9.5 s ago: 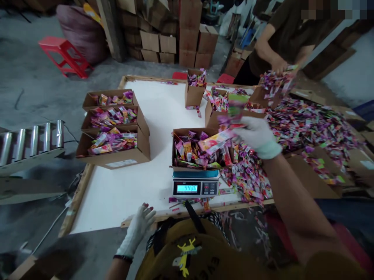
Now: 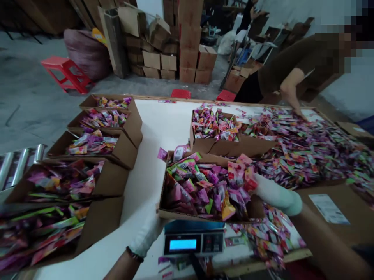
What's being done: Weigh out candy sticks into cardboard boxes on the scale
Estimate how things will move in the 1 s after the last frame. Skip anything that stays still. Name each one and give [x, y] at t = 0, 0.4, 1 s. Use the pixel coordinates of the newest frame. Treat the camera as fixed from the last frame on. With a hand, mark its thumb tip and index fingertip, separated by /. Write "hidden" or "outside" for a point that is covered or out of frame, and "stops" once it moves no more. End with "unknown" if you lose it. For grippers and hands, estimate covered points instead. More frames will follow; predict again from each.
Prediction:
open cardboard box of candy sticks: [207, 189] [203, 217] [203, 217]
right hand: [236, 189]/[233, 189] [248, 205]/[240, 185] [261, 238]/[238, 212]

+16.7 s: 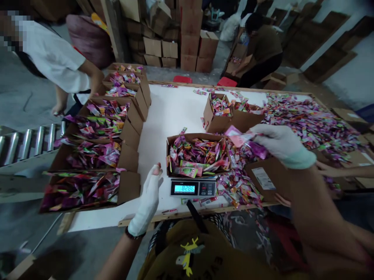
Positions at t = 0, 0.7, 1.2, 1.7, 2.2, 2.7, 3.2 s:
open cardboard box of candy sticks: [89, 191] [89, 191] [91, 184] [93, 179] stops
a few pink wrapped candy sticks: hidden [211, 145] [261, 160] hidden hidden hidden hidden
left hand: [156, 170]/[159, 165] [142, 198]/[147, 197] unknown
right hand: [248, 139]/[243, 137] [222, 141]/[219, 140] [270, 150]/[270, 140] [203, 173]/[196, 154] [207, 162]/[202, 162] [202, 167]/[197, 169] [231, 163]/[227, 157]

